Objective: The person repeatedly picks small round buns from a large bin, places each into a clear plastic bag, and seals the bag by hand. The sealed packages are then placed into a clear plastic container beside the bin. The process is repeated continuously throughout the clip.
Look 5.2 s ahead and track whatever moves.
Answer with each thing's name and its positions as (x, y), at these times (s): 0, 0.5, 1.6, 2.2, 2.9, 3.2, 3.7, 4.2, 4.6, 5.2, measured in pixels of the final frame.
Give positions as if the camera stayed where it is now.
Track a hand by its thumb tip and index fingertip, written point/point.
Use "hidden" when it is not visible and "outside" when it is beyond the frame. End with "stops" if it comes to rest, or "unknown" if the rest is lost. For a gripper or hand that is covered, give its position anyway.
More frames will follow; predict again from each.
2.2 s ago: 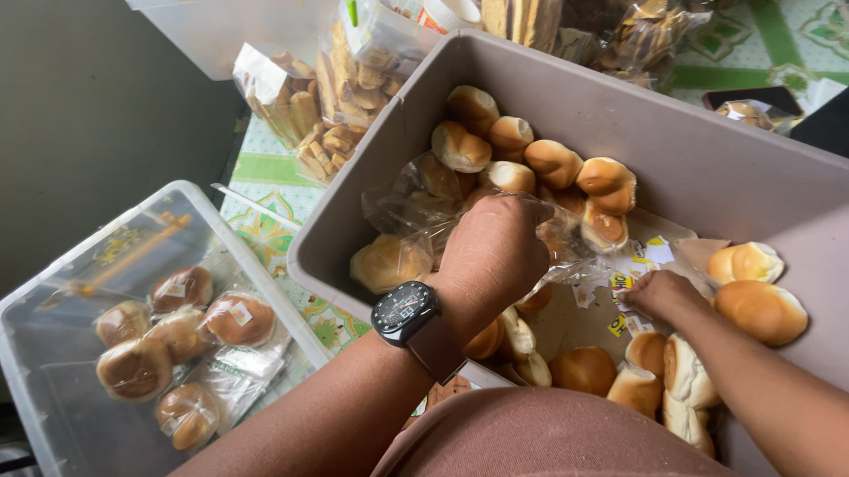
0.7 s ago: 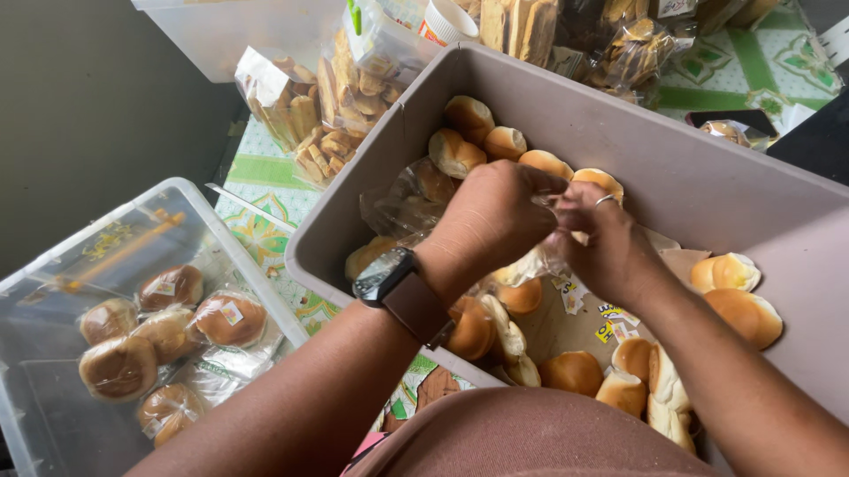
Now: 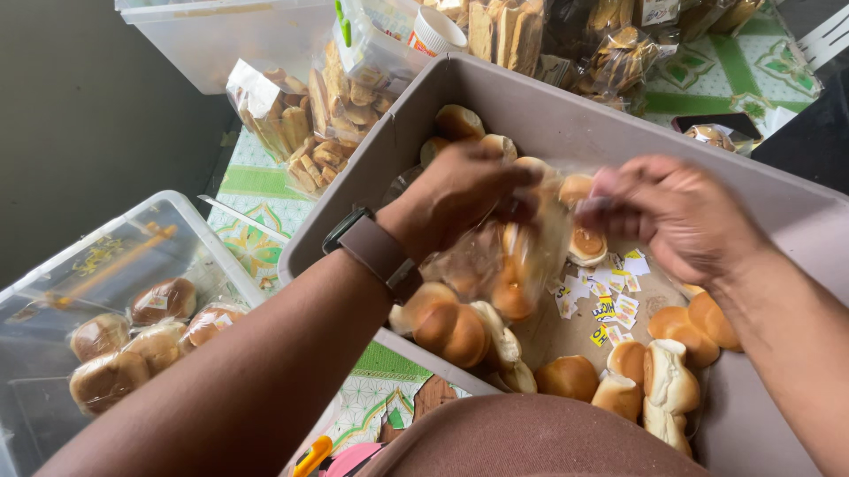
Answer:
pale bun in a clear plastic bag: (531, 252) (618, 231) hidden hidden hidden (550, 269) (574, 259) (581, 255) (575, 266) (567, 282)
left hand: (543, 165)/(533, 183) (599, 93)/(639, 85) (611, 233)/(627, 165) (590, 222)/(613, 185) (582, 243)/(564, 240) (543, 228)/(532, 225) (557, 190)/(580, 198) (572, 207)/(549, 169) (577, 215)/(579, 164) (570, 249)/(566, 247)
right hand: (610, 182)/(603, 195) (816, 83)/(759, 142) (630, 220)/(613, 201) (627, 210)/(598, 210) (608, 245)/(587, 244) (608, 242)/(607, 247) (647, 206)/(622, 202) (595, 223)/(581, 220) (610, 207)/(603, 199) (603, 236)/(582, 250)

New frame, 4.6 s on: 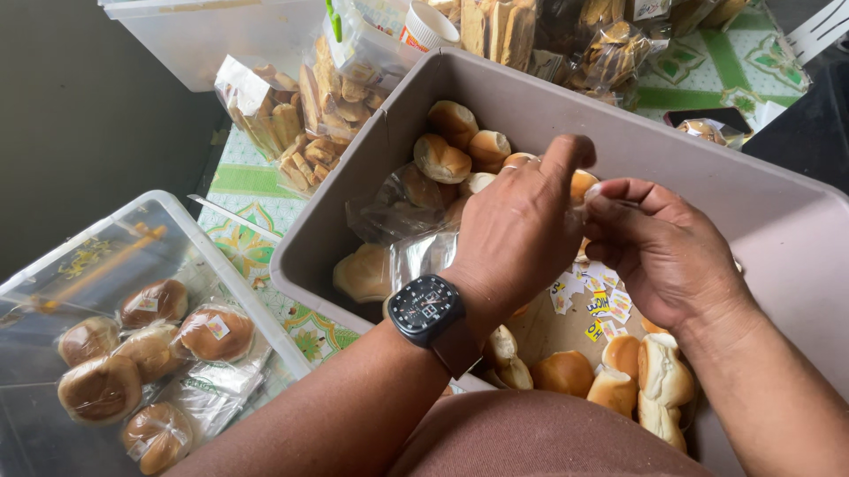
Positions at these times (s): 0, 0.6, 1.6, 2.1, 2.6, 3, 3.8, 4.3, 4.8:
pale bun in a clear plastic bag: (573, 259) (565, 275) (31, 313) (77, 333) stops
clear plastic bag: hidden hidden (443, 236) (538, 267) (522, 242) (580, 265) (562, 288) (548, 288) (537, 302)
golden double-lobed bun: (665, 370) (665, 370) (665, 370) (665, 370) (665, 370) (665, 370) (665, 370) (639, 357) (618, 361)
left hand: (576, 207)/(578, 156) (569, 242)/(564, 240) (74, 154)/(63, 141) (579, 132)/(600, 108) (483, 93)/(516, 74) (494, 163)/(487, 132) (519, 270)/(535, 266) (519, 282)/(534, 253) (513, 293)/(523, 268)
right hand: (608, 200)/(601, 191) (601, 229)/(580, 243) (673, 234)/(654, 231) (580, 221)/(533, 207) (554, 208)/(530, 205) (604, 195)/(592, 196) (607, 281)/(610, 277) (631, 367)/(655, 326) (600, 377)/(632, 326)

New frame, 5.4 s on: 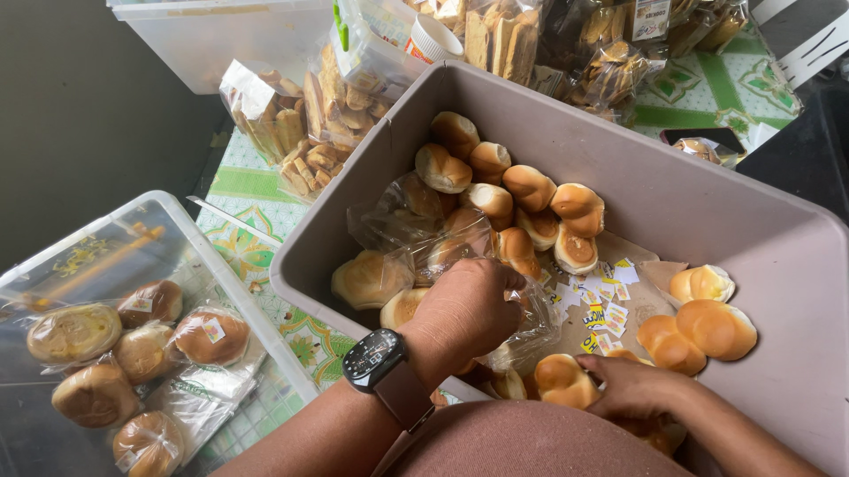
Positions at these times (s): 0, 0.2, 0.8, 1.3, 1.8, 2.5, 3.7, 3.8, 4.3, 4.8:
clear plastic bag: (528, 322) (530, 323) (509, 305) (512, 285) (528, 255) hidden (525, 229) (518, 221) (521, 244) (517, 244)
golden double-lobed bun: (565, 382) (562, 372) (537, 336) (587, 290) (627, 185) hidden hidden hidden (526, 231) (533, 239)
golden bun with white sides: (655, 430) (655, 430) (655, 430) (655, 430) (655, 430) (655, 430) (579, 333) (590, 339) (663, 437) (663, 437)
left hand: (517, 310)/(521, 286) (518, 312)/(520, 288) (493, 301)/(504, 278) (470, 285)/(502, 253) (525, 229)/(543, 203) (557, 247)/(581, 184) (497, 227)/(533, 170) (497, 223)/(531, 171) (495, 241)/(531, 186) (491, 252)/(530, 201)
right hand: (582, 423)/(574, 371) (568, 409)/(558, 355) (542, 350)/(543, 318) (606, 286)/(579, 283) (653, 178)/(644, 147) (575, 237)/(585, 214) (561, 314)/(584, 285) (572, 337)/(591, 297) (624, 374)/(616, 371) (592, 349)/(597, 329)

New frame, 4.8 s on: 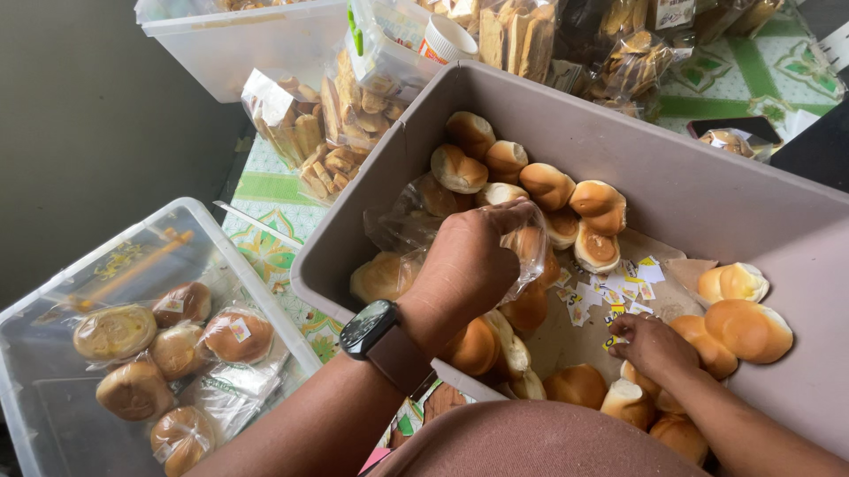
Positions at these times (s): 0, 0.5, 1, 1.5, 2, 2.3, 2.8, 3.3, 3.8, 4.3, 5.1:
round bun with white sides: (671, 395) (671, 395) (671, 395) (686, 422) (682, 415) stops
small paper label: hidden hidden hidden hidden hidden hidden hidden hidden (610, 310) (606, 320) (573, 235)
left hand: (496, 257)/(535, 204) (492, 257)/(534, 203) (495, 260)/(533, 211) (487, 262)/(528, 214) (494, 262)/(533, 212) (495, 262)/(535, 211) (502, 266)/(534, 217) (502, 267)/(536, 215) (503, 265)/(538, 210) (502, 249)/(541, 194) (508, 242)/(537, 187)
right hand: (610, 352)/(616, 332) (610, 351)/(621, 329) (624, 385)/(624, 346) (638, 426)/(640, 420) (650, 393)/(632, 391) (650, 391)/(619, 392) (645, 384)/(621, 385) (649, 372)/(636, 370) (615, 325)/(609, 306) (602, 326)/(619, 316) (603, 242)/(603, 233)

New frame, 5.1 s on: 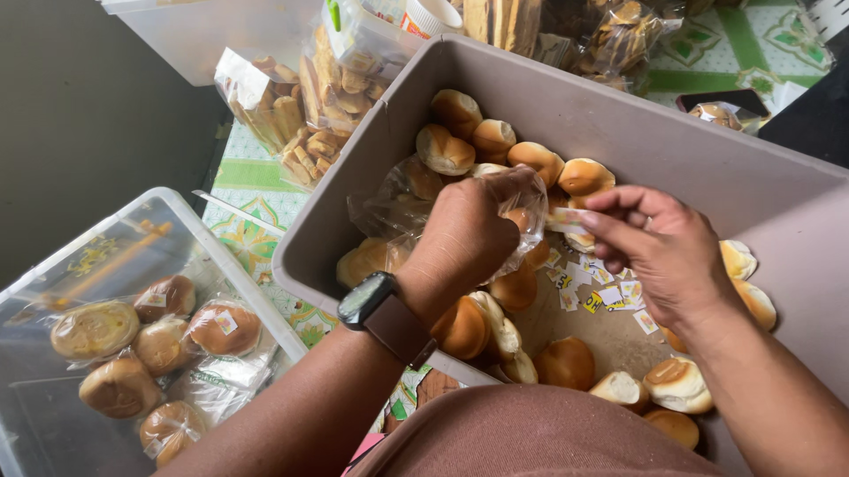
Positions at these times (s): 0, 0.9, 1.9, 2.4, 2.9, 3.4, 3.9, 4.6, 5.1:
clear plastic bag: (528, 220) (525, 251) (745, 175) (629, 222) (580, 236) hidden hidden hidden (548, 264)
golden double-lobed bun: (523, 220) hidden (773, 145) (627, 229) (580, 246) hidden hidden hidden (545, 268)
small paper label: (566, 220) hidden (753, 226) hidden hidden hidden hidden hidden hidden
left hand: (500, 229)/(529, 172) (510, 225)/(541, 203) (553, 131)/(503, 166) (552, 107)/(588, 81) (604, 178)/(604, 123) (608, 203)/(601, 115) (589, 235)/(632, 175) (589, 275)/(576, 257) (534, 245)/(521, 242)
right hand: (596, 226)/(596, 217) (548, 258)/(548, 244) (722, 86)/(670, 89) (705, 116)/(684, 107) (649, 172)/(625, 165) (626, 202)/(601, 184) (608, 198)/(579, 199) (614, 236)/(595, 255) (590, 243)/(587, 247)

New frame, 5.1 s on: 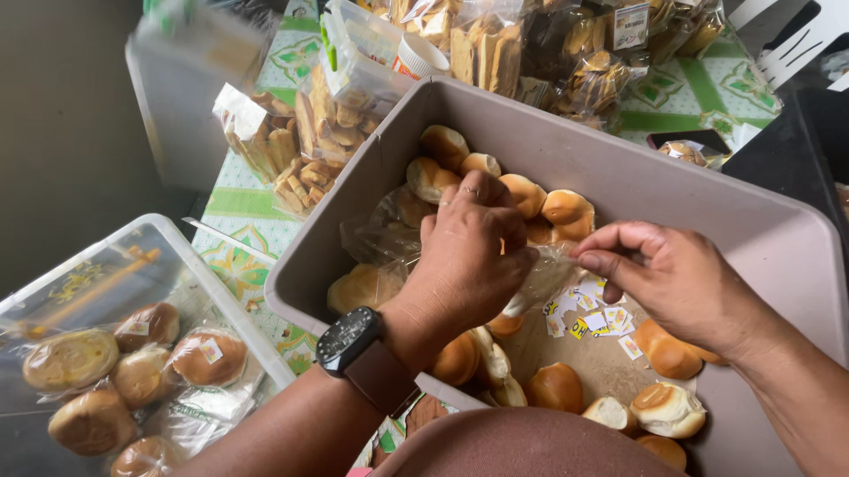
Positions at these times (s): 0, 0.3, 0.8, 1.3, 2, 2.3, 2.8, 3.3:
clear plastic bag: (544, 276) (571, 297) (547, 283) (541, 287) (542, 294) (542, 297) (543, 282) hidden
golden double-lobed bun: (541, 280) (571, 304) (548, 292) (541, 292) (542, 298) (542, 301) (542, 287) hidden
left hand: (532, 256)/(519, 254) (538, 253)/(533, 261) (531, 235)/(541, 234) (527, 243)/(517, 240) (557, 260)/(548, 243) (561, 262)/(554, 250) (545, 234)/(542, 235) (549, 254)/(539, 245)
right hand: (583, 256)/(579, 261) (583, 272)/(572, 282) (578, 254)/(566, 232) (566, 258)/(554, 253) (555, 270)/(540, 263) (578, 246)/(564, 241) (589, 241)/(574, 226) (573, 235)/(555, 225)

